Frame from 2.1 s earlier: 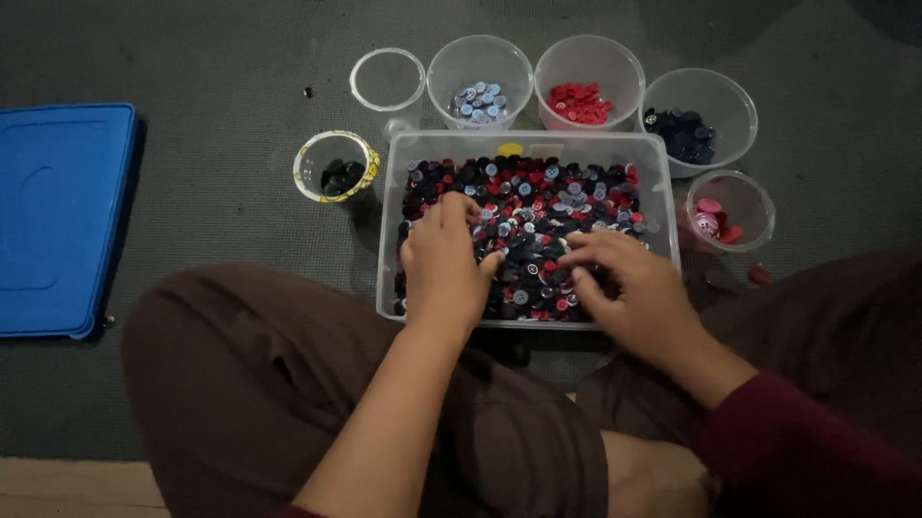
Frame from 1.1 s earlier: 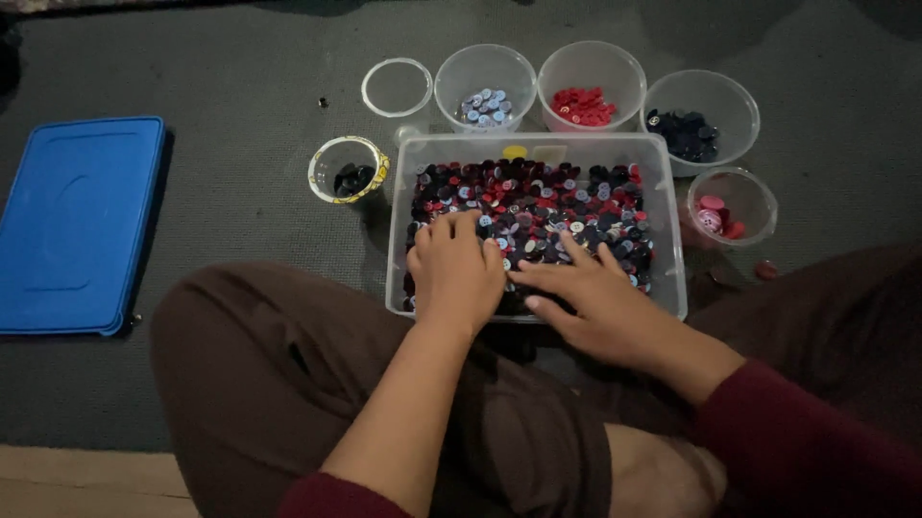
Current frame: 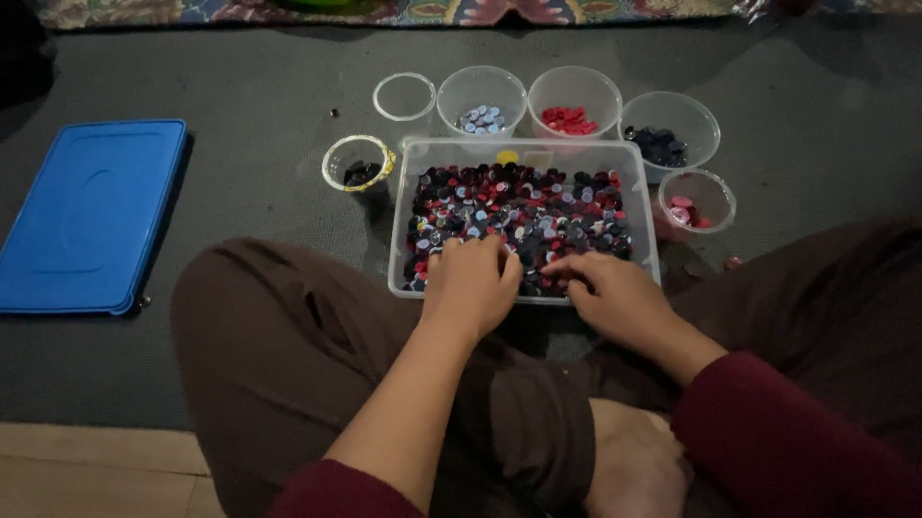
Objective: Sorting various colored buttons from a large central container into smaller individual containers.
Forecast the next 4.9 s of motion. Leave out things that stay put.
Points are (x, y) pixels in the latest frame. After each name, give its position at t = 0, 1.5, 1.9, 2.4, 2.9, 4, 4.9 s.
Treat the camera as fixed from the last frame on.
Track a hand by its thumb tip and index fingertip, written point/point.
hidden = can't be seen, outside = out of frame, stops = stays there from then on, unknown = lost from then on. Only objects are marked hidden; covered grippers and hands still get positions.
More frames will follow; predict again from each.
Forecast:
left hand: (515, 258)/(500, 265) (439, 212)/(439, 198) (446, 200)/(450, 176) (465, 156)/(461, 160) (393, 150)/(389, 131) (502, 238)/(493, 261) (500, 230)/(507, 224)
right hand: (574, 288)/(551, 274) (500, 210)/(481, 196) (555, 243)/(526, 230) (547, 244)/(532, 228) (549, 244)/(538, 229) (570, 268)/(540, 282) (521, 249)/(513, 234)

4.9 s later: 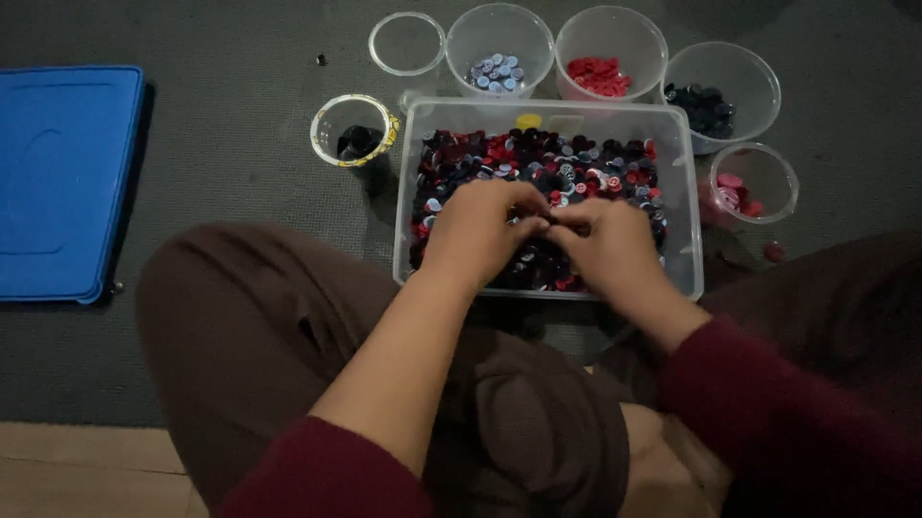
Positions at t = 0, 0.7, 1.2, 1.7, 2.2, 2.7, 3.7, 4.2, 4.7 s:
black button: (549, 219) (328, 121) hidden hidden hidden hidden hidden hidden hidden
dark glossy button: hidden hidden hidden hidden hidden (578, 227) (668, 147) hidden hidden
left hand: (533, 223)/(541, 214) (338, 123)/(325, 124) (464, 144)/(450, 122) (418, 138)/(410, 125) (484, 210)/(486, 194) (525, 211)/(530, 200) (619, 161)/(607, 160) (660, 115)/(652, 117) (563, 266)/(565, 246)
right hand: (552, 238)/(543, 220) (641, 238)/(632, 201) (595, 238)/(598, 222) (619, 227)/(624, 221) (644, 224)/(628, 212) (580, 243)/(583, 231) (691, 136)/(679, 141) (698, 124)/(708, 98) (584, 278)/(581, 254)

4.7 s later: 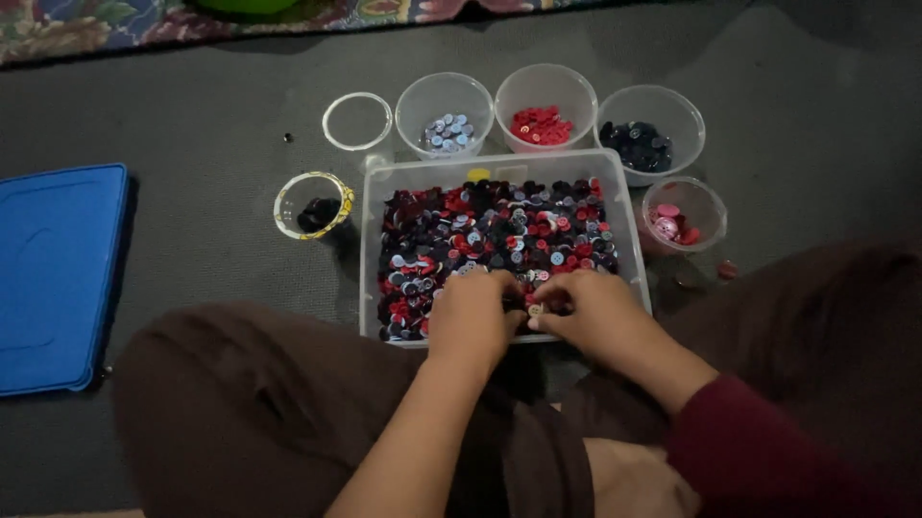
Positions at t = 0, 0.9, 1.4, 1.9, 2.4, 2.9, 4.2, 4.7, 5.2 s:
dark navy button: hidden (486, 248) (493, 269) (501, 265) hidden hidden hidden hidden hidden
dark shiny button: hidden (550, 265) (547, 284) (529, 283) hidden hidden hidden hidden hidden
left hand: (516, 319)/(517, 299) (486, 271)/(474, 257) (485, 275)/(481, 250) (498, 271)/(502, 258) (488, 273)/(487, 256) (484, 294)/(437, 247) (417, 225)/(419, 223) (542, 214)/(541, 208) (552, 204)/(537, 192)
right hand: (540, 327)/(537, 303) (571, 272)/(563, 248) (558, 288)/(558, 254) (531, 293)/(541, 252) (587, 184)/(589, 175) (521, 291)/(539, 238) (550, 294)/(535, 276) (550, 306)/(546, 287) (571, 279)/(565, 256)

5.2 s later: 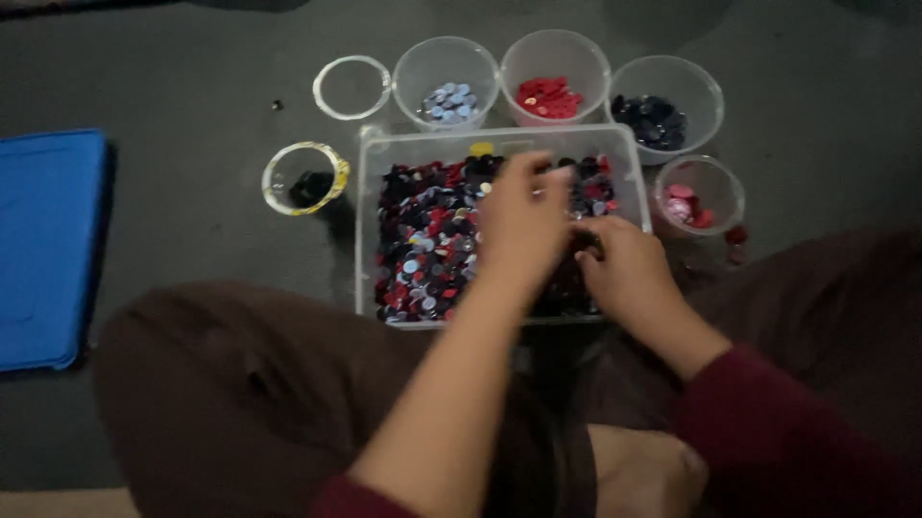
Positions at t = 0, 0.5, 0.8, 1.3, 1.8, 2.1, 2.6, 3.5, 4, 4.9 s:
dark red button: (736, 236) (718, 255) stops
handful of mixed buttons: hidden hidden hidden hidden (504, 267) (499, 204) hidden hidden hidden hidden
pink button: hidden hidden hidden hidden hidden hidden hidden (506, 246) (673, 190) (673, 200)
left hand: (563, 176)/(546, 162) (480, 254)/(474, 240) (535, 296)/(519, 249) (458, 266)/(441, 233) (508, 324)/(449, 257) (504, 245)/(480, 214) (430, 220)/(431, 194) (499, 255)/(497, 251) (644, 187)/(631, 182) (512, 317)/(457, 259)
right hand: (579, 257)/(573, 231) (570, 253)/(583, 241) (593, 253)/(611, 250) (658, 207)/(669, 190) (509, 316)/(536, 267) (517, 236)/(521, 231) (611, 217)/(608, 195) (550, 281)/(544, 264) (587, 284)/(579, 258) (522, 309)/(534, 274)

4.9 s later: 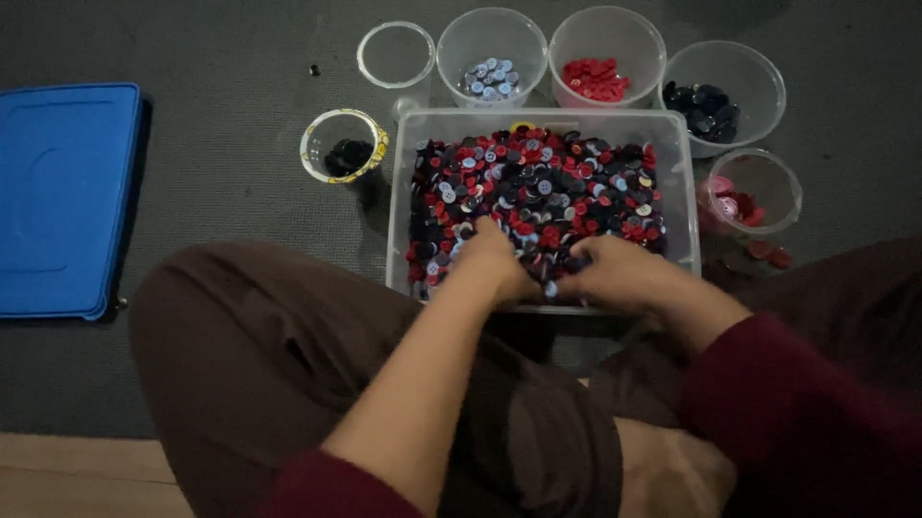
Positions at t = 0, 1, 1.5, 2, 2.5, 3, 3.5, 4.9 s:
left hand: (543, 300)/(487, 240) (466, 216)/(471, 223) (501, 245)/(498, 221) (505, 235)/(507, 233) (488, 226)/(493, 216) (552, 226)/(558, 218) (613, 139)/(607, 133) (525, 300)/(524, 281)
right hand: (552, 294)/(565, 260) (633, 229)/(630, 223) (597, 270)/(594, 259) (592, 273)/(589, 260) (538, 261)/(532, 247) (610, 195)/(607, 179) (672, 154)/(656, 139) (568, 309)/(572, 292)

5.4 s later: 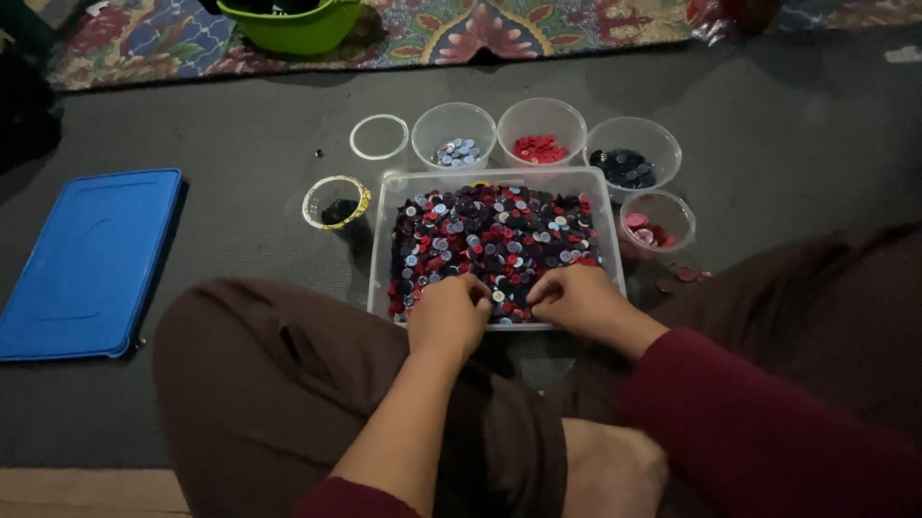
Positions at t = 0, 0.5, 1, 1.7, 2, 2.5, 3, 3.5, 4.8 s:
dark round button: hidden (474, 256) (467, 250) (500, 260) (513, 267) (510, 268) (526, 242) (620, 163) hidden
left hand: (482, 304)/(486, 298) (474, 266)/(474, 258) (468, 259)/(463, 254) (498, 265)/(492, 259) (522, 286)/(511, 266) (508, 280)/(507, 269) (525, 251)/(519, 251) (636, 161)/(609, 164) (444, 230)/(450, 230)
right hand: (537, 315)/(532, 304) (545, 296)/(541, 282) (543, 273)/(552, 250) (541, 263)/(548, 239) (523, 277)/(520, 256) (528, 278)/(516, 261) (559, 284)/(546, 269) (562, 299)/(549, 293) (557, 252)/(554, 240)

